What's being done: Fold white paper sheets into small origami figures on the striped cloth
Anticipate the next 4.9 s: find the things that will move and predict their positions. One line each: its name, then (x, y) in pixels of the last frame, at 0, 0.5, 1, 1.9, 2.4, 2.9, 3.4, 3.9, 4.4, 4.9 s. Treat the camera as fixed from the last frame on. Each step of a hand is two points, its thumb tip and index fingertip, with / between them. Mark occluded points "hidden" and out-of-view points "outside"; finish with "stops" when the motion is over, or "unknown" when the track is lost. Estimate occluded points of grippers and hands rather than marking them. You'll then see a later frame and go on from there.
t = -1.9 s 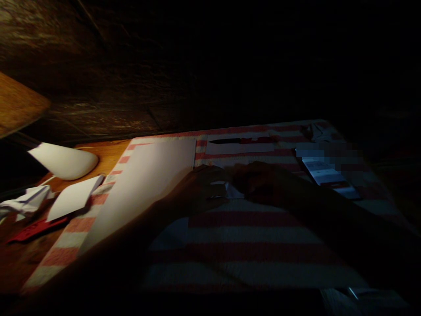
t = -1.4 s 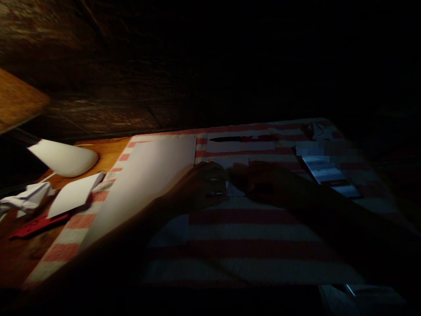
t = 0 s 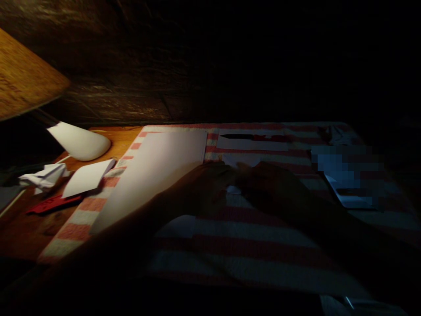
left hand: (222, 191)/(232, 187) (222, 189)/(239, 180) (220, 188)/(241, 177) (216, 191)/(227, 194) (217, 196)/(222, 197) (232, 195)/(234, 192) (234, 196)/(239, 190) (235, 195)/(245, 184) (236, 189)/(240, 179) (240, 189)/(241, 179)
right hand: (246, 192)/(235, 185) (237, 190)/(239, 188) (239, 191)/(236, 187) (239, 194)/(237, 189) (242, 194)/(237, 187) (252, 198)/(257, 199) (257, 204)/(266, 209) (254, 192)/(247, 181) (251, 192)/(250, 179) (252, 190)/(248, 184)

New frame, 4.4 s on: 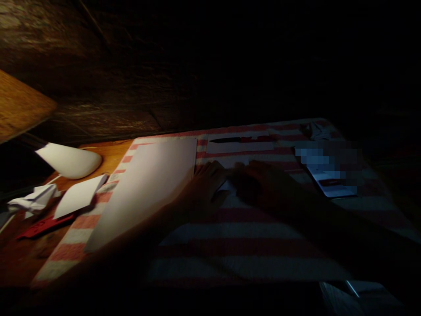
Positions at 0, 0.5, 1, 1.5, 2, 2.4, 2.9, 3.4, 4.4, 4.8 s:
white creased origami paper: (230, 183) (232, 181) (233, 190) (231, 179) (247, 208) (245, 202) (239, 211) (240, 199) (244, 210) (241, 171)
left hand: (227, 191)/(230, 181) (230, 191)/(230, 182) (224, 191)/(231, 193) (230, 184)/(224, 192) (226, 176)/(221, 191) (227, 178)/(220, 193) (227, 183)/(209, 197) (213, 166)/(217, 177) (229, 179)/(226, 175) (229, 186)/(226, 176)
right hand: (241, 192)/(239, 181) (241, 190)/(237, 185) (247, 191)/(241, 193) (236, 178)/(251, 190) (246, 166)/(265, 181) (245, 168)/(259, 180) (238, 184)/(254, 192) (243, 169)/(254, 183) (236, 190)/(237, 191) (253, 159)/(257, 160)

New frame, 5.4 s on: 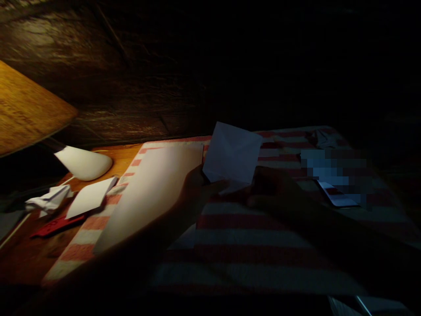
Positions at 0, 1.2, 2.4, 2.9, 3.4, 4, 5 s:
white creased origami paper: (232, 158) (258, 230) (253, 230) (242, 166) (255, 220) (251, 215) (235, 162)
left hand: (233, 184)/(227, 168) (237, 202)/(234, 194) (238, 199)/(238, 193) (232, 187)/(233, 177) (233, 193)/(233, 198) (233, 201)/(240, 195) (226, 174)/(228, 172)
right hand: (245, 201)/(241, 182) (260, 186)/(260, 190) (256, 187)/(252, 185) (251, 184)/(249, 179) (256, 186)/(256, 191) (262, 193)/(253, 193) (249, 192)/(245, 182)

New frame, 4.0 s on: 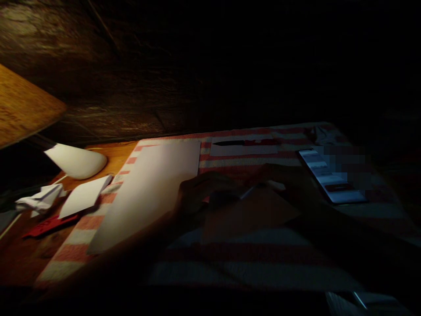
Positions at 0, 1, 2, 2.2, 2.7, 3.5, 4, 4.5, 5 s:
white creased origami paper: (249, 213) (232, 159) (234, 170) (235, 175) (235, 177) (238, 177) (239, 181) (237, 184) (241, 182)
left hand: (230, 200)/(237, 193) (223, 172)/(225, 170) (234, 187)/(230, 178) (232, 186)/(225, 167) (229, 191)/(221, 172) (236, 177)/(226, 164) (236, 176)/(231, 178) (233, 179)/(231, 176) (237, 181)/(235, 178)
right hand: (259, 190)/(250, 191) (246, 189)/(242, 179) (245, 189)/(242, 178) (246, 188)/(253, 186) (248, 186)/(256, 182) (240, 182)/(242, 175) (240, 181)/(241, 174) (239, 183)/(248, 183) (242, 179)/(246, 180)

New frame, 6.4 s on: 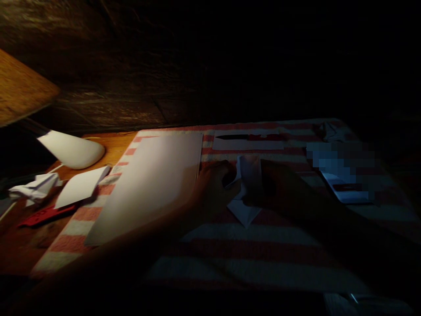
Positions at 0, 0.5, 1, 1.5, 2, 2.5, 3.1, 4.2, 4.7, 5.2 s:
white creased origami paper: (247, 188) (244, 190) (244, 194) (245, 198) (243, 203) (242, 205) (242, 205) (242, 208) stops
left hand: (237, 182)/(227, 185) (233, 189)/(228, 189) (235, 191)/(229, 191) (237, 204)/(237, 194) (230, 207)/(235, 200) (226, 208)/(234, 204) (225, 206)/(236, 208) (232, 209)/(234, 209) (227, 210)/(241, 177) (225, 210)/(238, 182)
right hand: (246, 202)/(248, 180) (246, 198)/(248, 185) (247, 200)/(248, 190) (248, 202)/(246, 193) (252, 206)/(252, 202) (252, 204)/(251, 209) (253, 206)/(253, 207) (252, 204)/(250, 213) (246, 202)/(247, 193) (242, 197)/(241, 188)

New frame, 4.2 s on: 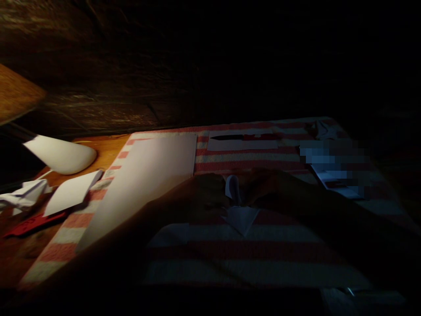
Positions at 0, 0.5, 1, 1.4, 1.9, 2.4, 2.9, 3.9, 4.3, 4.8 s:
left hand: (228, 210)/(229, 210) (222, 211)/(235, 178) (220, 211)/(233, 182) (226, 211)/(232, 200) (227, 202)/(231, 200) (234, 194)/(231, 195) (228, 195)/(235, 194) (229, 196)/(238, 193) (232, 198)/(239, 197) (231, 198)/(247, 196)
right hand: (247, 204)/(245, 213) (240, 202)/(242, 193) (236, 197)/(236, 188) (246, 196)/(236, 187) (243, 198)/(236, 187) (241, 198)/(234, 186) (237, 200)/(233, 178) (238, 214)/(236, 172) (245, 195)/(244, 194) (242, 200)/(244, 188)

